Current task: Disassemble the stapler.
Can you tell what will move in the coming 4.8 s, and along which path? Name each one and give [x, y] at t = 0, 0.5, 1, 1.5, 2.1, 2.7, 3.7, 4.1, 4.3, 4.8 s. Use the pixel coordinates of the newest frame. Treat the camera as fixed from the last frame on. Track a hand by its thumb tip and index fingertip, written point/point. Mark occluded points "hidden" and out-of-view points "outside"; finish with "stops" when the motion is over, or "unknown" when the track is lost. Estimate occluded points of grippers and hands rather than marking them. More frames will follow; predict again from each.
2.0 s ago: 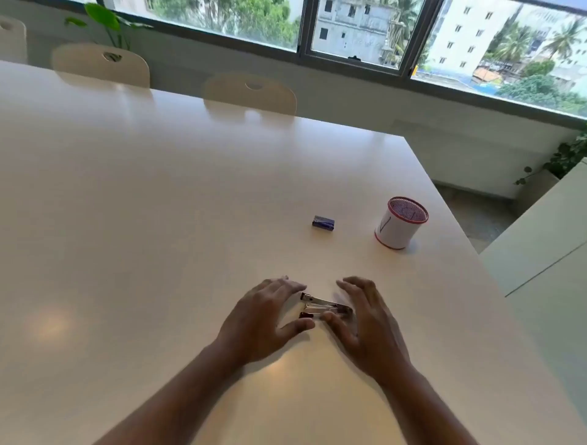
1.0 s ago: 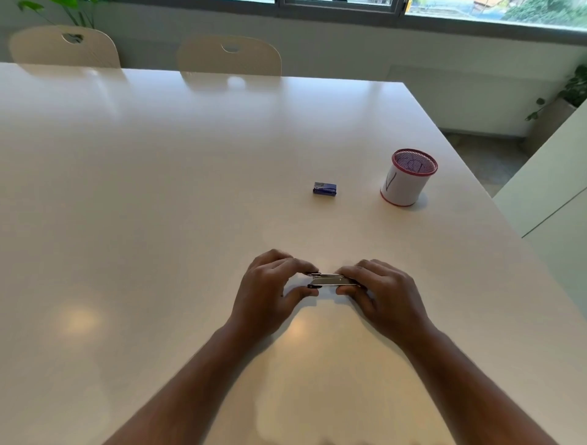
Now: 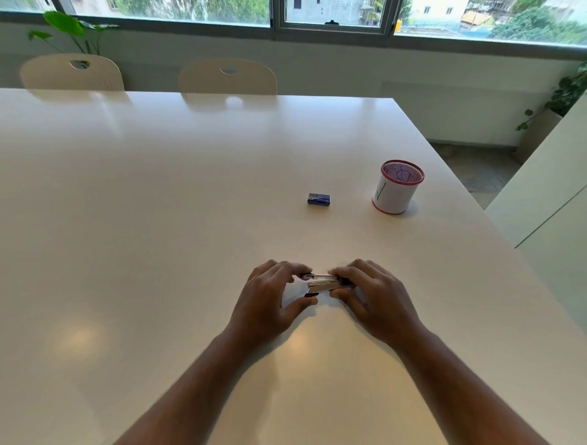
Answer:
small metal stapler: [326, 283] [309, 284] [316, 282] [309, 279] [305, 283] [301, 288] [325, 279] stops
left hand: [316, 297]/[309, 272] [319, 292]/[303, 277] [313, 288]/[312, 266] [313, 282]/[310, 273] [306, 287]/[305, 280] [306, 288]/[304, 284] [288, 286]/[294, 276] [295, 291]/[290, 268] [298, 294]/[294, 265] [302, 288]/[300, 274]
right hand: [335, 287]/[333, 272] [312, 285]/[315, 271] [315, 290]/[323, 271] [316, 285]/[320, 263] [311, 288]/[314, 268] [306, 292]/[308, 271] [355, 267]/[363, 253] [353, 274]/[351, 269] [342, 274]/[340, 269] [314, 284]/[315, 277]

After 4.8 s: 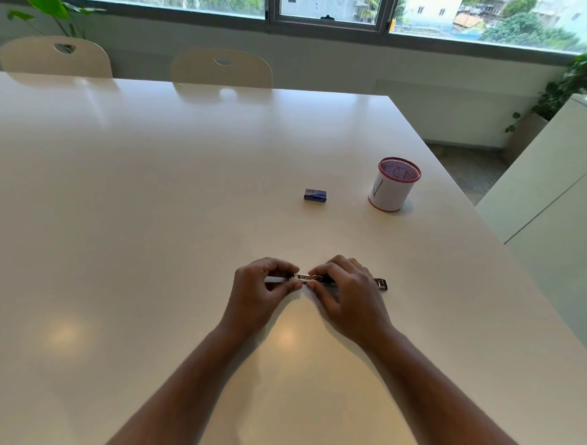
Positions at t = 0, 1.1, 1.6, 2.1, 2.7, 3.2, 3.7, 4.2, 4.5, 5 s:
right hand: [311, 281]/[312, 274] [316, 282]/[307, 279] [322, 284]/[319, 283] [339, 281]/[334, 278] [340, 273]/[335, 271] [327, 280]/[325, 277] [303, 292]/[299, 285] [309, 293]/[309, 287] [325, 291]/[324, 287] [321, 295]/[320, 285]

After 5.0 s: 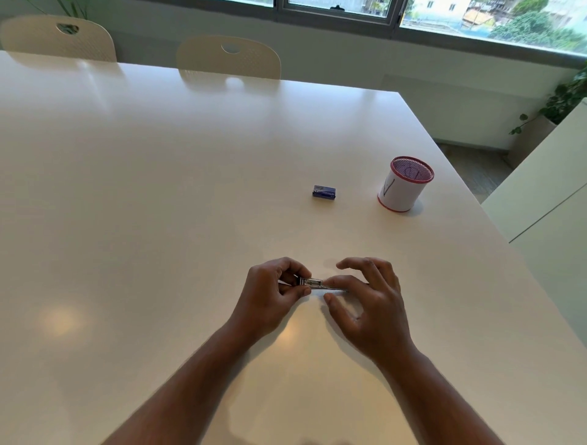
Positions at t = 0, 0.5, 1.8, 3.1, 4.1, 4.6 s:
small metal stapler: [323, 284] [322, 284] [333, 286] [334, 282] [331, 274] [329, 271]
left hand: [306, 288]/[306, 278] [306, 288]/[307, 277] [301, 287]/[309, 279] [303, 285]/[312, 281] [296, 274]/[304, 278] [298, 272]/[301, 261]
right hand: [331, 296]/[330, 285] [327, 297]/[328, 285] [350, 292]/[345, 279] [357, 279]/[351, 272] [358, 276]/[350, 269] [357, 276]/[351, 264]

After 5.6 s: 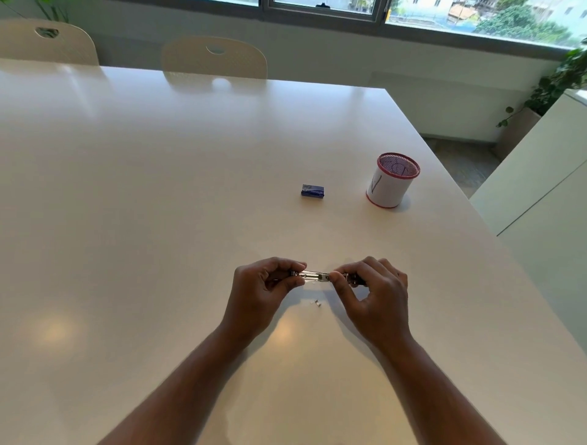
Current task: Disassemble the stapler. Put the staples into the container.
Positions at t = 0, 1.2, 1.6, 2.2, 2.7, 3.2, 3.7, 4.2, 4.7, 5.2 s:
small metal stapler: [321, 276] [315, 271] [285, 260] [205, 243] [208, 239] stops
left hand: [298, 280]/[300, 268] [282, 273]/[286, 261] [254, 266]/[262, 252] [166, 254]/[170, 245] [181, 259]/[170, 233] [300, 303]/[290, 253] [303, 311]/[293, 254] [304, 311]/[293, 254] [303, 311]/[293, 254] [312, 304]/[295, 244]
right hand: [335, 272]/[337, 275] [347, 285]/[339, 267] [321, 262]/[307, 249] [243, 235]/[234, 229] [261, 237]/[254, 218] [334, 274]/[329, 267] [318, 311]/[321, 303] [321, 306]/[326, 305] [323, 305]/[321, 301] [340, 261]/[338, 258]

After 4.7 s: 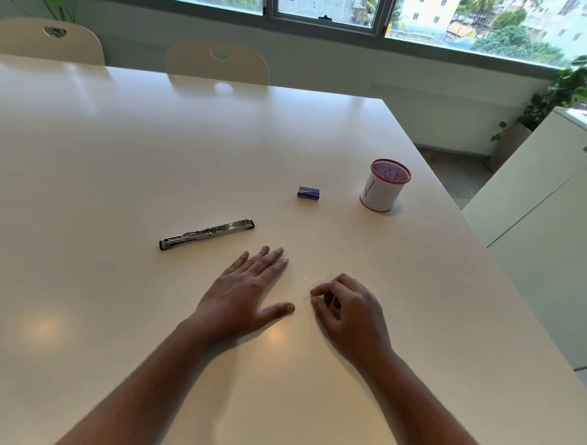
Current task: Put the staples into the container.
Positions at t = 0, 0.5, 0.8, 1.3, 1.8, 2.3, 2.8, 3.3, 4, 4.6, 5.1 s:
left hand: [295, 305]/[287, 251] [304, 299]/[290, 241] [303, 298]/[289, 241] [305, 298]/[290, 239] [305, 299]/[290, 241] [303, 306]/[287, 245] [298, 328]/[282, 259] [298, 327]/[281, 258] [289, 353]/[278, 289] [279, 372]/[271, 311] [280, 375]/[269, 317]
right hand: [315, 300]/[313, 296] [332, 260]/[330, 256] [372, 195]/[372, 197] [404, 166]/[399, 164] [355, 211]/[352, 210] [315, 288]/[310, 281] [319, 308]/[310, 299] [316, 309]/[306, 294] [315, 378]/[313, 369] outside/[305, 430] outside

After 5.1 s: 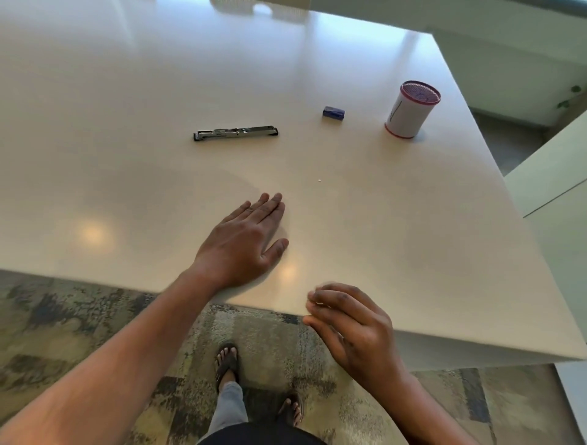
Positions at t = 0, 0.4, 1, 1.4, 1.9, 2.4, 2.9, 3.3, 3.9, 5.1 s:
left hand: [285, 237]/[282, 195] [285, 237]/[281, 195] [285, 237]/[281, 194] [293, 229]/[289, 187] [331, 193]/[323, 150] [348, 178]/[334, 140] [348, 176]/[337, 136] [348, 177]/[337, 136] [338, 180]/[327, 140] [313, 192]/[301, 148]
right hand: [310, 311]/[314, 301] [310, 313]/[313, 308] [310, 291]/[311, 297] [321, 253]/[320, 253] [348, 185]/[345, 187] [399, 122]/[399, 124] [428, 77]/[425, 82] [422, 80]/[427, 86] [336, 149]/[340, 150] [342, 152]/[343, 159]

